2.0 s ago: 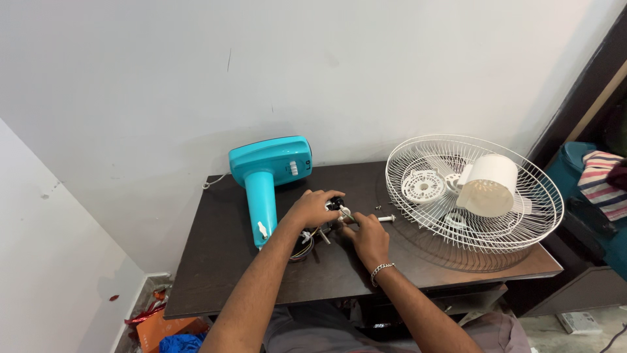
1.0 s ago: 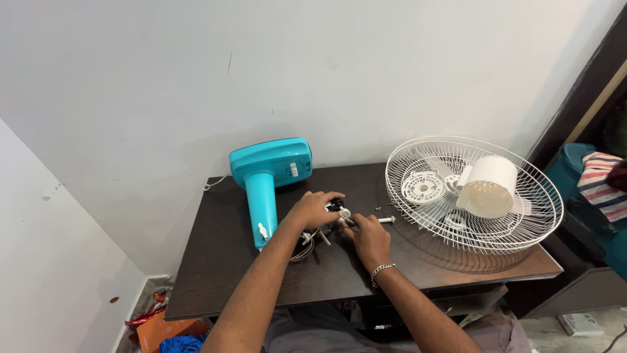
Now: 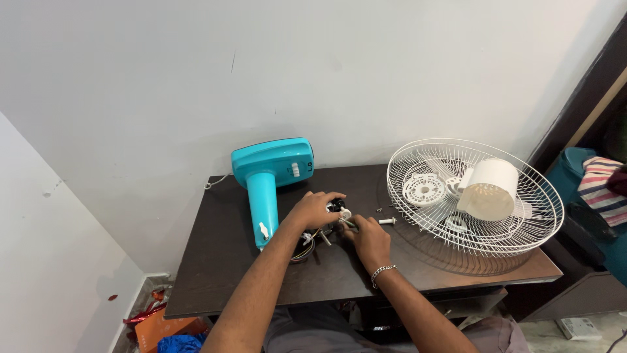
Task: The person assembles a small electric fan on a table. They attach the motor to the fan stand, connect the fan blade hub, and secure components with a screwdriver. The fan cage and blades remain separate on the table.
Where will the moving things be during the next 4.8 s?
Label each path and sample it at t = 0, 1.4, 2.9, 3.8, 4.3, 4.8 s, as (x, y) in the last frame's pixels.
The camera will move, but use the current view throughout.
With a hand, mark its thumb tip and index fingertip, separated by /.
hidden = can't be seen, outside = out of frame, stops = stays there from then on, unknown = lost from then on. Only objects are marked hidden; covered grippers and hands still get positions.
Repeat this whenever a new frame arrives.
green-handled screwdriver: (354, 227) (354, 228) (362, 235) stops
left hand: (345, 217)/(342, 196) (343, 217)/(343, 195) (340, 224)/(341, 218) stops
right hand: (344, 228)/(352, 221) (342, 228)/(353, 223) (362, 240)/(362, 228) (364, 231)/(361, 229) stops

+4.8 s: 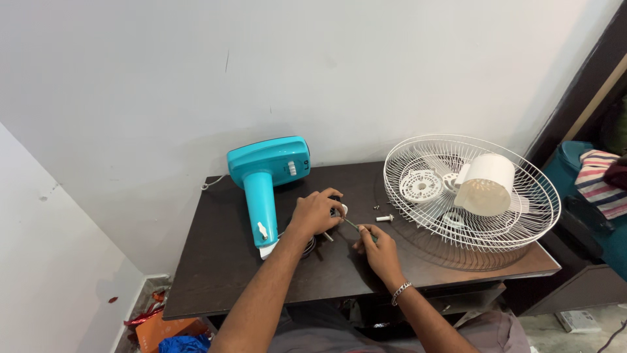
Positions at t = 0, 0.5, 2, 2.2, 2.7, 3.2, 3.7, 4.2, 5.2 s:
green-handled screwdriver: (363, 231) (361, 233) (357, 230) (355, 231) (355, 231) (354, 231) (353, 229) stops
right hand: (362, 227)/(357, 230) (355, 234)/(364, 233) (353, 231)/(362, 233) (355, 232)/(360, 238) (351, 232)/(357, 233) (353, 234)/(357, 233) (350, 228)/(349, 231) (348, 229)/(345, 236) (350, 227)/(351, 226)

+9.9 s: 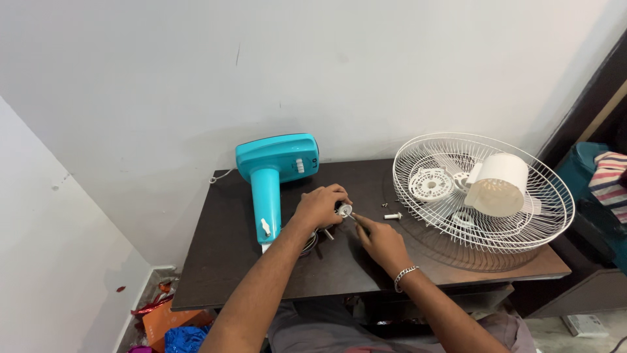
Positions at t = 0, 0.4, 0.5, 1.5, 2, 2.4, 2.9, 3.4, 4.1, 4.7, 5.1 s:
green-handled screwdriver: (361, 226) (359, 226) (360, 226) (359, 226) (358, 226) (358, 226) (355, 226) (354, 225) (355, 226) (389, 230) (402, 240)
right hand: (359, 230)/(356, 217) (357, 231)/(352, 217) (357, 231)/(352, 217) (356, 231)/(352, 217) (356, 231)/(352, 217) (356, 231)/(352, 217) (354, 229)/(353, 222) (348, 224)/(341, 224) (350, 224)/(347, 222) (390, 237)/(389, 220) (400, 248)/(403, 239)

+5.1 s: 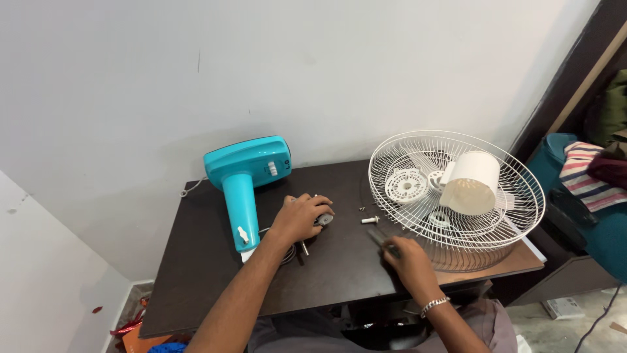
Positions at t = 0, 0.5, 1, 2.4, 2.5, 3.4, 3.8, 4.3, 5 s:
green-handled screwdriver: (386, 245) (398, 242) hidden hidden hidden (403, 243) stops
white plastic knob pin: (369, 220) (369, 220) (369, 220) (374, 228) (377, 230) (345, 221) (333, 233) (335, 229) (336, 228)
left hand: (316, 228)/(327, 217) (322, 228)/(330, 206) (250, 203)/(221, 184) (320, 234)/(312, 203) (316, 239)/(319, 207) (322, 246)/(320, 212) (320, 251)/(321, 217) (302, 254)/(319, 216) (300, 243)/(322, 229)
right hand: (385, 253)/(387, 243) (396, 249)/(397, 241) (370, 241)/(373, 237) (385, 233)/(379, 221) (388, 235)/(379, 221) (349, 220)/(345, 222) (337, 227)/(333, 226) (343, 225)/(338, 224) (347, 224)/(341, 220)

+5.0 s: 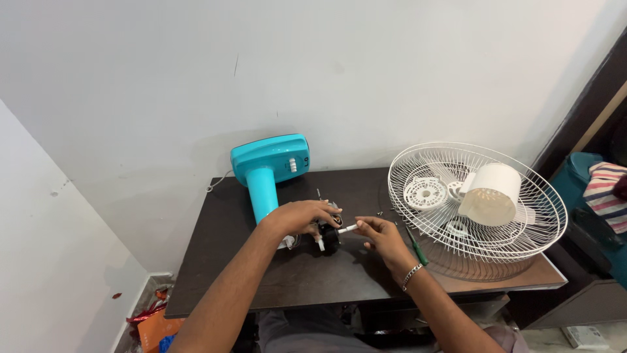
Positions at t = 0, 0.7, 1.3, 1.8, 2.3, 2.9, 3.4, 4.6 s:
right hand: (362, 224)/(356, 221) (363, 227)/(357, 224) (359, 227)/(356, 225) (360, 227)/(357, 226) (358, 229)/(354, 226) (358, 237)/(353, 217) (361, 228)/(359, 224) (363, 231)/(360, 224)

